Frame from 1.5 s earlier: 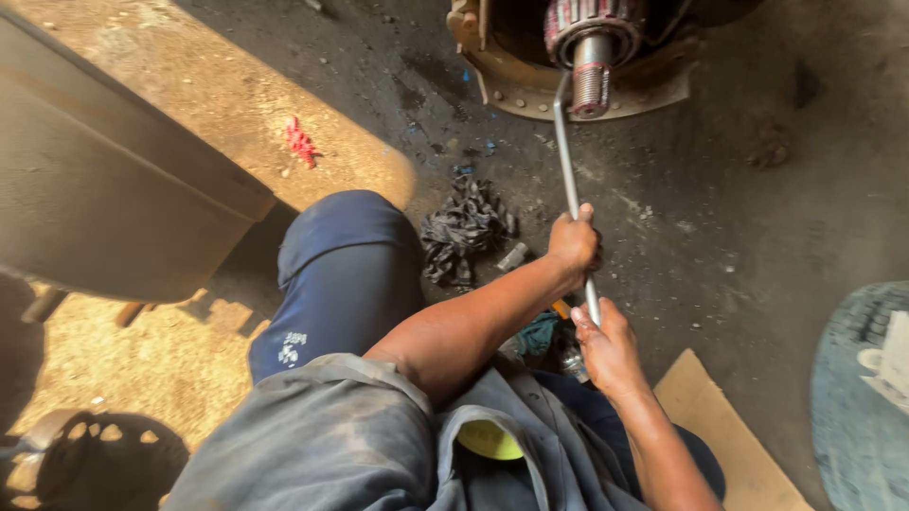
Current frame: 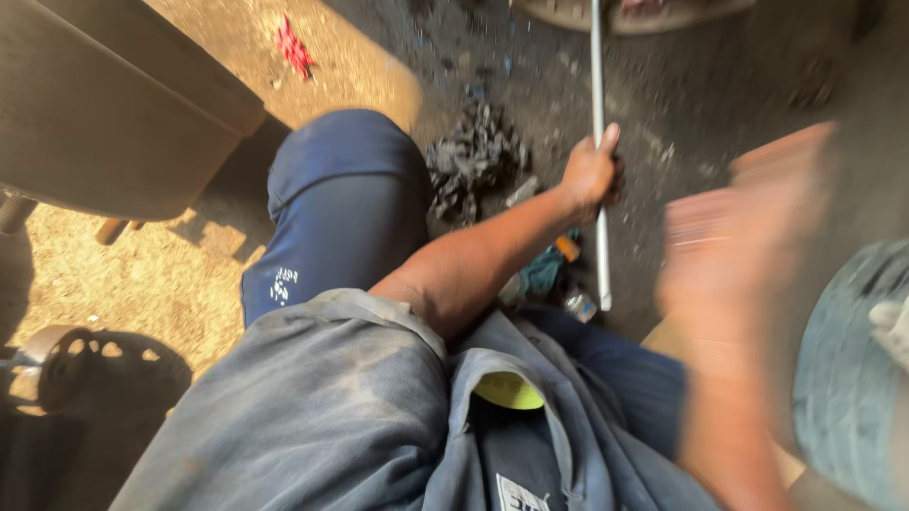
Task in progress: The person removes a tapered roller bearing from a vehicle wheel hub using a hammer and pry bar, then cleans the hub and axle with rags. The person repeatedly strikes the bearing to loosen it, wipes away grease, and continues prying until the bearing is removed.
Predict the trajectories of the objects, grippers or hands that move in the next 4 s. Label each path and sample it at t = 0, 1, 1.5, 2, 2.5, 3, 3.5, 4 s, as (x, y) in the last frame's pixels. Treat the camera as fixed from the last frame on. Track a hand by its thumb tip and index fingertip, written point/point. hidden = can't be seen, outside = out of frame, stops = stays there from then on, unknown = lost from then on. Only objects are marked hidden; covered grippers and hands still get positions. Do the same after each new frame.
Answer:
L-shaped steel pry bar: (599, 142) (655, 213) (693, 51) (713, 69) (668, 89) (696, 80) (722, 82) (691, 52)
left hand: (617, 116)/(614, 145) (664, 238)/(670, 244) (687, 81)/(670, 123) (726, 67)/(703, 118) (687, 58)/(679, 103) (733, 36)/(717, 75) (758, 17)/(737, 47) (730, 29)/(714, 64)
right hand: (677, 214)/(768, 165) (620, 329)/(622, 320) (611, 212)/(586, 220) (646, 235)/(615, 247) (639, 222)/(607, 235) (680, 208)/(646, 234) (719, 218)/(689, 249) (648, 227)/(621, 248)

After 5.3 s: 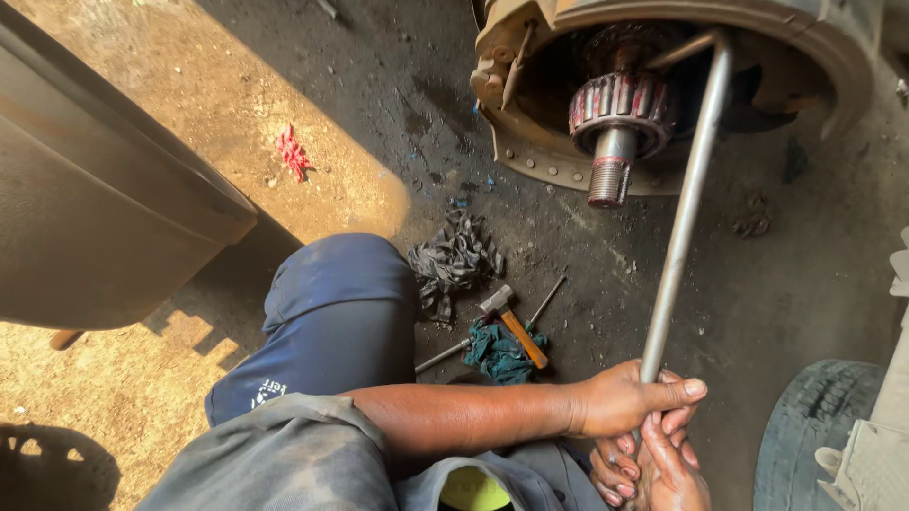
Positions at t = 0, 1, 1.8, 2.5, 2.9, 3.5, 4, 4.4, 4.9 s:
L-shaped steel pry bar: (679, 248) (656, 293) (682, 342) (602, 235) (647, 227) (645, 228) (661, 230) (663, 233) (645, 328)
orange-handled hammer: (516, 326) (516, 326) (507, 324) hidden hidden (572, 409) (572, 409) (572, 409) (549, 374)
left hand: (697, 384)/(659, 425) (662, 284)/(679, 339) (707, 247)/(724, 300) (621, 235)/(600, 248) (652, 256)/(630, 266) (656, 233)/(646, 261) (670, 236)/(659, 257) (676, 237)/(666, 263) (673, 296)/(649, 349)
right hand: (652, 415)/(630, 446) (684, 436)/(622, 461) (501, 322)/(505, 316) (572, 324)/(531, 327) (604, 356)/(574, 374) (603, 370)/(580, 385) (614, 379)/(592, 396) (616, 393)/(597, 410) (644, 417)/(601, 422)

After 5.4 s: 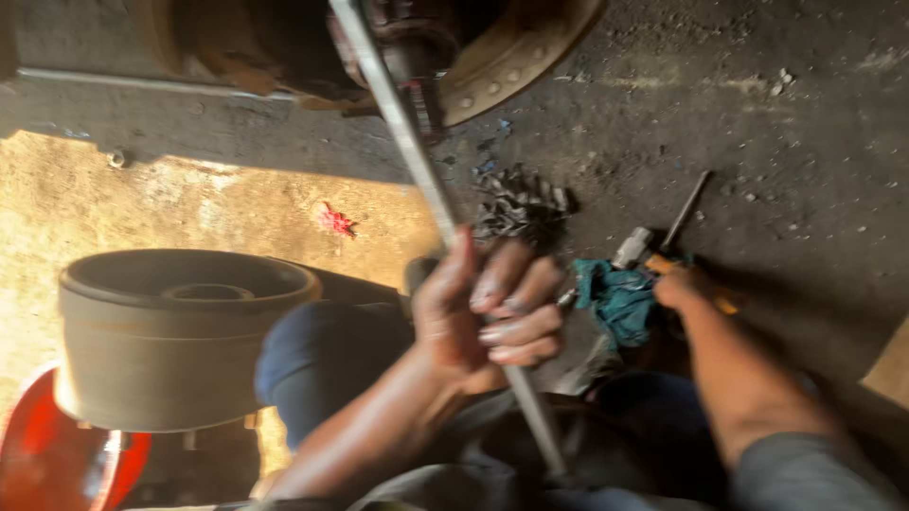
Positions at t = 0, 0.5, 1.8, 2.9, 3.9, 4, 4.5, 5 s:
L-shaped steel pry bar: (447, 227) (461, 260) (484, 165) (487, 155) (541, 219) (562, 239) (533, 194) (538, 202)
orange-handled hammer: (675, 275) (653, 270) (830, 327) (674, 313) (664, 171) stops
left hand: (459, 224)/(486, 303) (405, 178)/(456, 193) (463, 112)/(497, 173) (508, 191)/(515, 220) (563, 230)/(576, 258) (565, 230)/(579, 246) (494, 126)/(508, 141) (498, 109)/(516, 128)
right hand: (654, 273)/(665, 262) (636, 288)/(658, 277) (772, 362)/(798, 315) (620, 335)/(638, 338) (635, 336)/(646, 334) (672, 349)/(684, 335) (624, 302)/(642, 310) (584, 311)/(599, 319)

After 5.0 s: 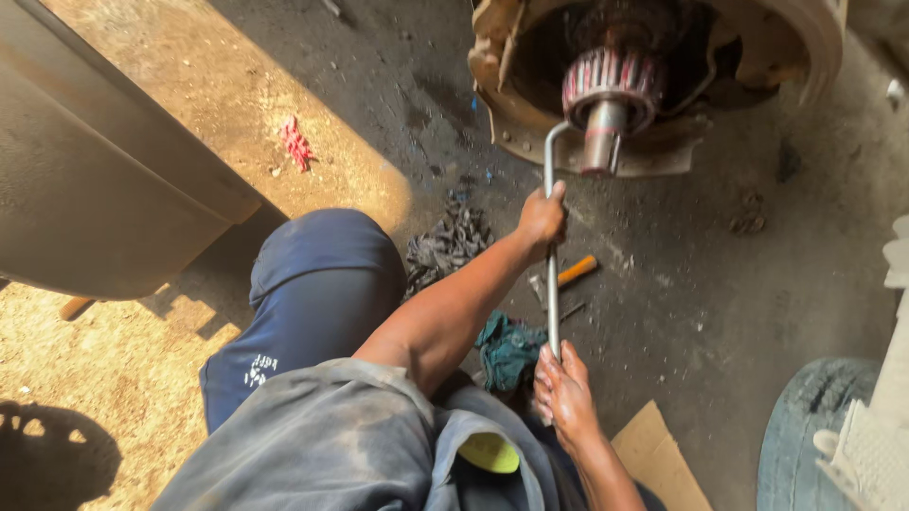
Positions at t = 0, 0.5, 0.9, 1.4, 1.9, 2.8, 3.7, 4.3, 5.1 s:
L-shaped steel pry bar: (551, 255) (552, 256) (535, 234) (534, 237) (542, 240) (495, 281) (484, 256) (511, 256) (535, 250)
orange-handled hammer: (567, 277) (567, 277) (567, 277) (567, 277) (567, 277) (567, 277) (560, 329) (611, 379) (749, 426)
left hand: (563, 176)/(563, 196) (554, 184)/(556, 207) (545, 179)/(547, 201) (547, 175)/(548, 198) (552, 176)/(549, 202) (527, 236)/(510, 239) (509, 238)/(497, 239) (537, 224)/(519, 224) (555, 220)/(537, 216)
right hand: (539, 349)/(546, 360) (567, 361)/(559, 368) (527, 344)/(527, 356) (529, 349)/(527, 358) (523, 352)/(528, 363) (543, 317)/(552, 310) (550, 314)/(553, 305) (600, 380)/(591, 383) (677, 414)/(664, 416)

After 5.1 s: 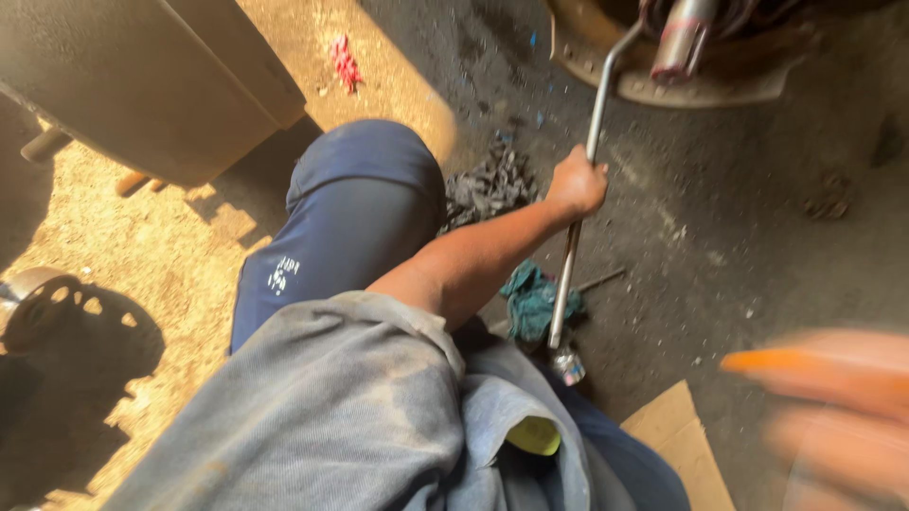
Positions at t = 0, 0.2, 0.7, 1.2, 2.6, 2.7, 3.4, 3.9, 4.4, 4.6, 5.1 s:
L-shaped steel pry bar: (582, 192) (546, 199) (579, 209) (570, 188) (582, 187) (582, 193) (537, 218) (486, 234) (500, 226) (505, 226) (513, 225)
orange-handled hammer: (810, 369) (604, 336) (634, 375) (618, 384) (715, 329) (823, 415) (616, 383) (654, 385) (584, 389) (593, 387) (600, 386)
greasy tapered roller bearing: (696, 9) (696, 9) (696, 9) (696, 9) hidden hidden (520, 296) (485, 336) stops
left hand: (609, 159)/(590, 156) (592, 173)/(575, 168) (613, 156)/(597, 179) (603, 138)/(587, 164) (611, 153)/(589, 156) (611, 155)/(589, 159) (573, 201)/(555, 193) (519, 230)/(510, 219) (526, 224)/(515, 216) (532, 225)/(524, 214) (524, 216)/(518, 231)
right hand: (725, 352)/(708, 356) (602, 329)/(598, 343) (646, 362)/(619, 372) (624, 372)/(601, 383) (695, 320)/(664, 325) (790, 362)/(744, 352) (629, 360)/(601, 372) (689, 358)/(648, 367) (589, 360)/(585, 375) (598, 361)/(594, 374) (606, 368)/(601, 373)

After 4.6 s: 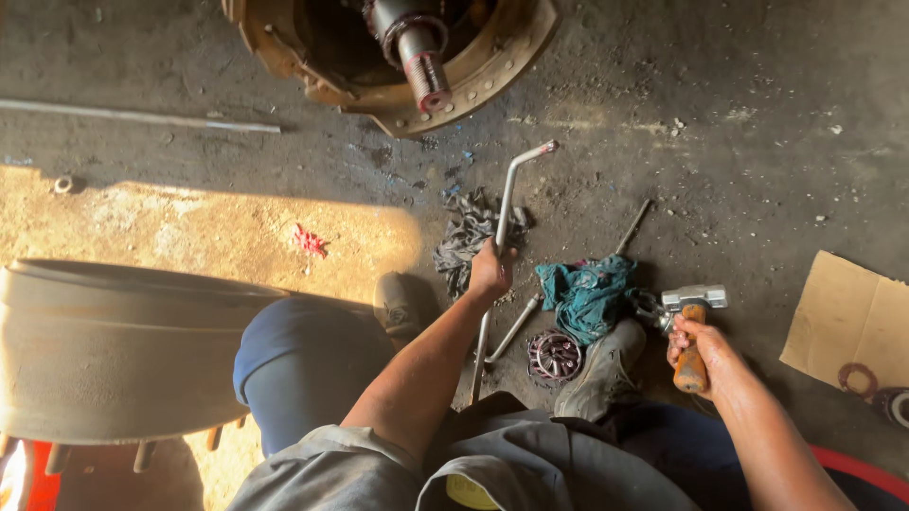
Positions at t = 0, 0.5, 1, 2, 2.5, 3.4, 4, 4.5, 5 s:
L-shaped steel pry bar: (497, 261) (505, 253) (505, 243) (528, 255) (502, 285) (709, 258) (741, 260) stops
orange-handled hammer: (692, 334) (693, 328) (683, 330) (790, 312) (741, 279) (667, 229) stops
left hand: (514, 244)/(503, 240) (506, 241)/(514, 254) (538, 223)/(535, 232) (556, 241)/(543, 237) (529, 252)/(529, 252) (557, 204)/(568, 200) (529, 264)/(507, 248) (480, 252)/(451, 238) (460, 260)/(438, 246)
right hand: (671, 308)/(676, 323) (680, 309)/(679, 319) (679, 300)/(682, 311) (785, 298)/(787, 299) unknown

